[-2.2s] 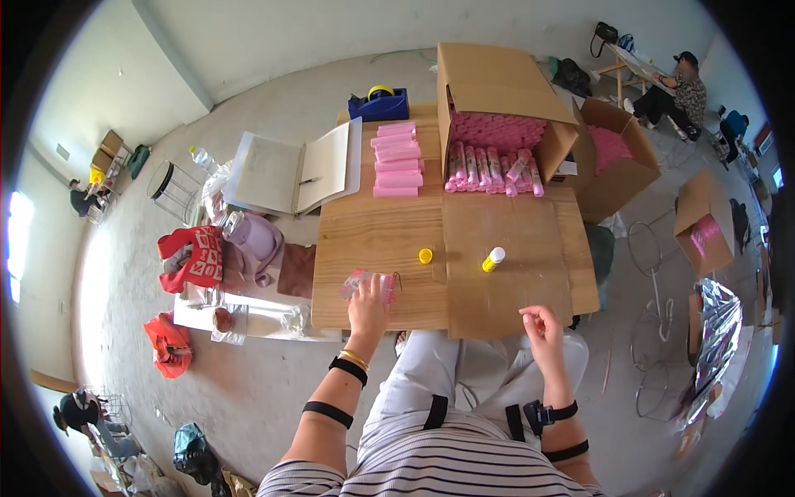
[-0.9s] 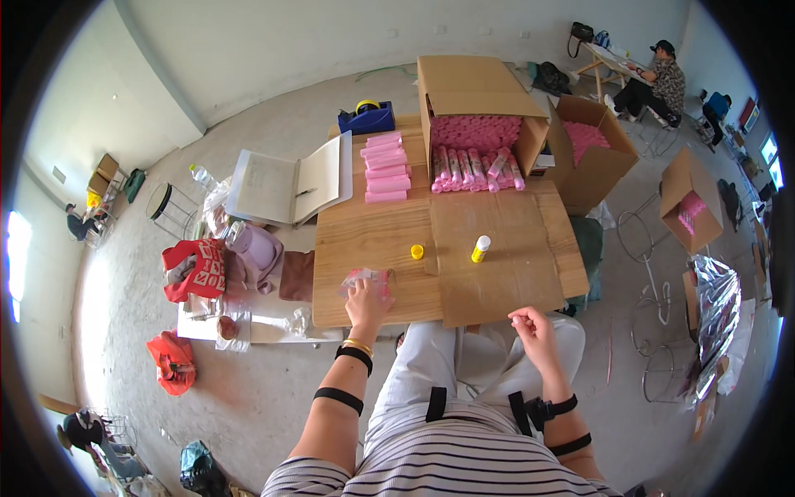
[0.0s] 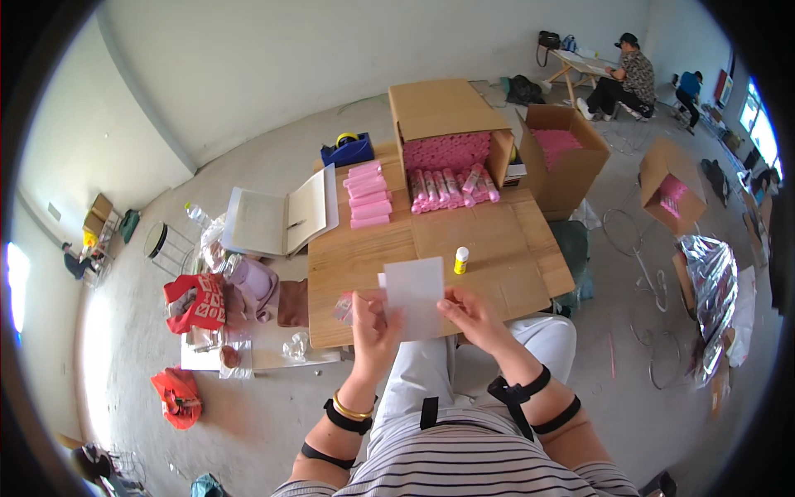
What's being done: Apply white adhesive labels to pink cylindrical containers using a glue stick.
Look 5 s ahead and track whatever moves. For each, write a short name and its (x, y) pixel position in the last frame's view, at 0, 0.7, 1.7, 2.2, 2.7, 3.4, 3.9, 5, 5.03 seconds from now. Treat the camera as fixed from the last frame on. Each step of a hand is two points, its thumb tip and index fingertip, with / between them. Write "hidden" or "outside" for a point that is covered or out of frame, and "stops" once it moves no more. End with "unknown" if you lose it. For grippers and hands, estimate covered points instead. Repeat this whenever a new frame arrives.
white-backed paper label: (415, 298) (460, 332) (462, 325) (463, 330) (467, 338) (457, 321) (454, 338) (533, 310) (529, 312)
white-backed paper label: (383, 283) (445, 291) hidden hidden (458, 292) hidden hidden hidden hidden
left hand: (401, 309)/(384, 294) (422, 318)/(438, 313) (432, 316)/(445, 307) (454, 326)/(452, 308) (457, 327)/(455, 309) (451, 318)/(449, 303) (449, 334)/(447, 325) (469, 346)/(467, 330) (470, 346)/(467, 330)
right hand: (442, 304)/(440, 299) (473, 333)/(469, 316) (475, 336)/(477, 307) (494, 319)/(510, 290) (493, 313)/(497, 297) (482, 313)/(483, 299) (471, 331)/(471, 331) (546, 307)/(547, 307) (544, 308)/(545, 308)

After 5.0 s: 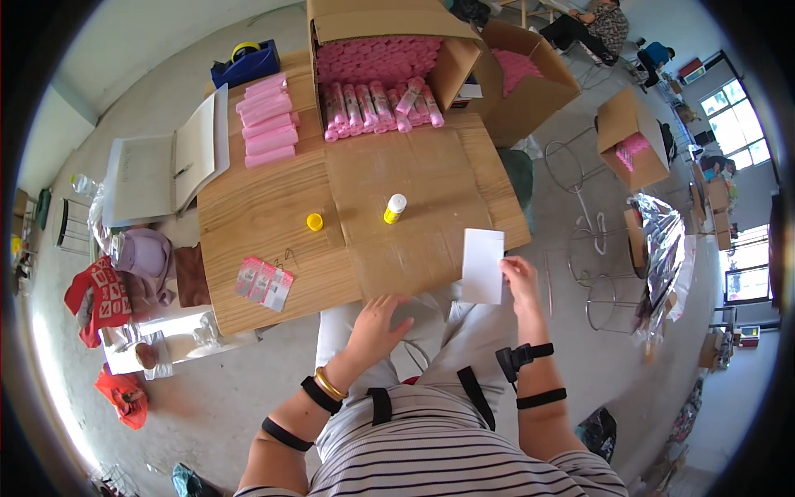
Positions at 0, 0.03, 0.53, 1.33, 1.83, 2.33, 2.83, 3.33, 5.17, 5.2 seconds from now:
yellow glue stick: (394, 209) (394, 209) (394, 209) (394, 209) (440, 239) (404, 250) (400, 235) (415, 232) (407, 248) (409, 246)
white-backed paper label: (482, 266) (476, 268) (426, 269) stops
left hand: (410, 321)/(405, 300) (411, 321)/(406, 300) (420, 319)/(420, 283) (419, 307)/(422, 282) (422, 311)/(425, 284) (428, 309)/(427, 286) stops
right hand: (497, 262)/(498, 261) (495, 264)/(495, 262) (442, 260)/(444, 259) (400, 225)/(404, 204) (443, 248)/(448, 232) (416, 256)/(416, 243) (415, 244)/(414, 229) (431, 238)/(432, 226) (419, 258)/(421, 242) (421, 257)/(422, 241)

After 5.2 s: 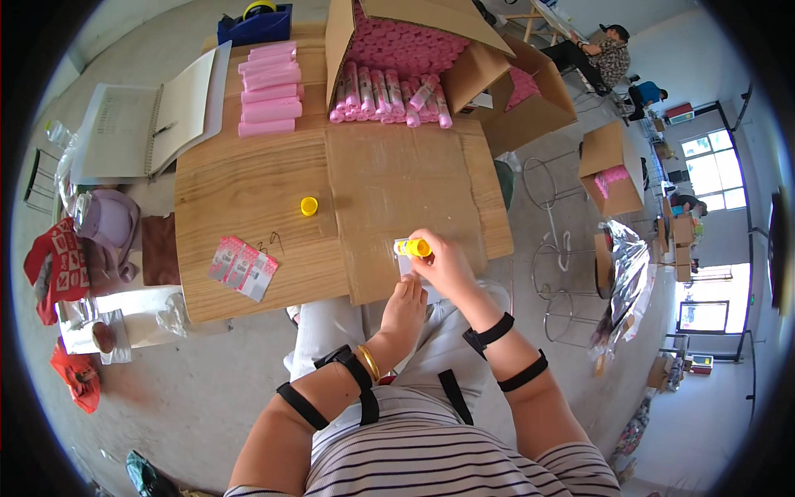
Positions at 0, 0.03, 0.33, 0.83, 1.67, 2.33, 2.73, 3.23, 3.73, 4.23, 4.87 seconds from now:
yellow glue stick: (414, 247) (416, 246) (419, 260) (436, 252) (442, 238) (430, 242) (418, 258) (449, 245) (469, 203) (429, 254) (413, 278)
right hand: (415, 258)/(418, 242) (416, 257)/(420, 241) (419, 267)/(422, 251) (434, 261)/(438, 247) (439, 244)/(445, 232) (432, 248)/(436, 235) (419, 266)/(422, 251) (447, 253)/(452, 239) (468, 210)/(458, 204) (432, 270)/(432, 257) (420, 291)/(425, 284)

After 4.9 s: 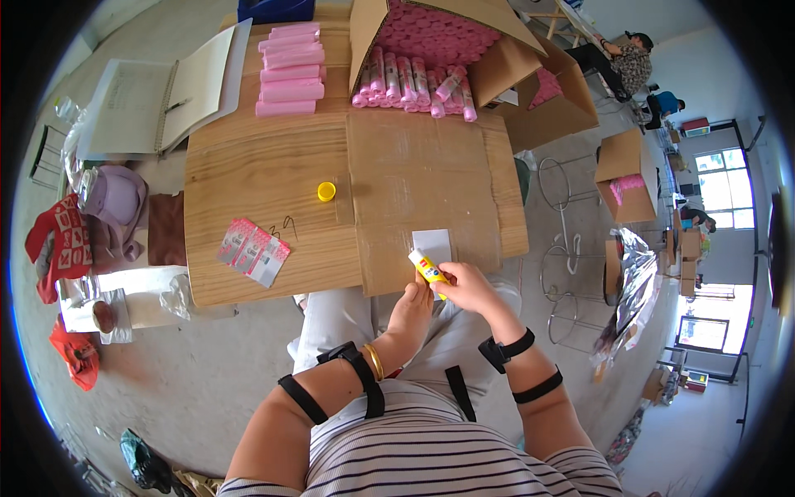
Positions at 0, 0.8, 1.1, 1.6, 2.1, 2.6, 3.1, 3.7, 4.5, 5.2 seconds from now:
yellow glue stick: (429, 272) (459, 199) (433, 177) stops
white-backed paper label: (434, 255) (434, 260) (434, 260) (439, 264) (428, 262) (428, 239) (432, 257) (424, 251) (436, 244) (436, 244)
left hand: (418, 310)/(423, 286) (425, 304)/(428, 277) (429, 307)/(429, 275) (421, 310)/(418, 287) (405, 304)/(395, 287) (386, 276)/(387, 272) (364, 284)/(360, 278) (398, 309)/(398, 283) (298, 181)/(296, 172) (284, 113)/(281, 116)
right hand: (433, 286)/(438, 278) (444, 210)/(451, 193) (419, 189)/(431, 175) (452, 277)/(460, 269) (432, 271)/(433, 274) (429, 249)/(423, 251) (435, 273)/(452, 269) (421, 262)/(432, 264) (447, 257)/(462, 252) (451, 261)/(452, 259)

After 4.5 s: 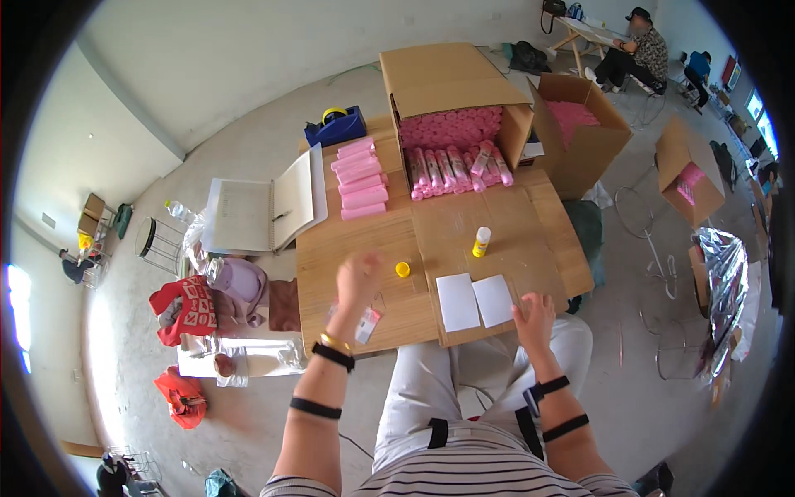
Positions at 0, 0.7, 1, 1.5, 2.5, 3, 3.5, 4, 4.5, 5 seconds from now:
pink cylindrical roll: (364, 211) (367, 207) (442, 304) (493, 364) (510, 408) (506, 402) (490, 396) (495, 382) (545, 309) (497, 291)
left hand: (378, 265)/(377, 258) (362, 217)/(360, 219) (421, 301)/(436, 318) (475, 383)/(474, 369) (485, 416)/(496, 384) (494, 419)/(499, 391) (491, 409)/(487, 389) (497, 398)/(494, 385) (481, 338)/(477, 332) (480, 316)/(484, 319)
right hand: (514, 308)/(526, 301) (508, 308)/(510, 307) (478, 296)/(473, 281) (497, 369)/(497, 352) (543, 412)/(543, 404) (545, 397)/(541, 392) (504, 381)/(515, 381) (510, 381)/(514, 376) (554, 320)/(551, 319) (509, 293)/(505, 298)

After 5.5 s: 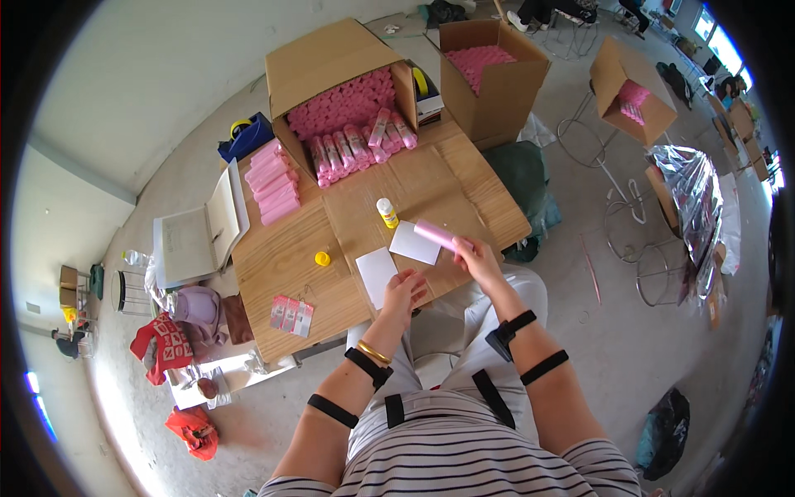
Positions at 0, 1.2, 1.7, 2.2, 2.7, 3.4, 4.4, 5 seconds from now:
white-backed paper label: (415, 242) (419, 280) (413, 336) (393, 393) (385, 404) (385, 428) (409, 417) (416, 432)
pink cylindrical roll: (441, 237) (428, 282) (423, 336) (400, 368) (384, 373) (386, 388) (410, 381) (411, 390)
left hand: (416, 272)/(414, 270) (409, 295)/(408, 278) (405, 367)/(409, 323) (406, 380)/(407, 353) (400, 385)/(400, 367) (403, 390)/(399, 379) (386, 390)/(388, 379) (384, 390)/(388, 387)
right hand: (455, 239)/(450, 247) (445, 283)/(439, 277) (448, 348)/(447, 306) (430, 388)/(440, 305) (438, 381)/(411, 346) (435, 393)/(405, 360) (441, 374)/(435, 362) (444, 378)/(431, 372)

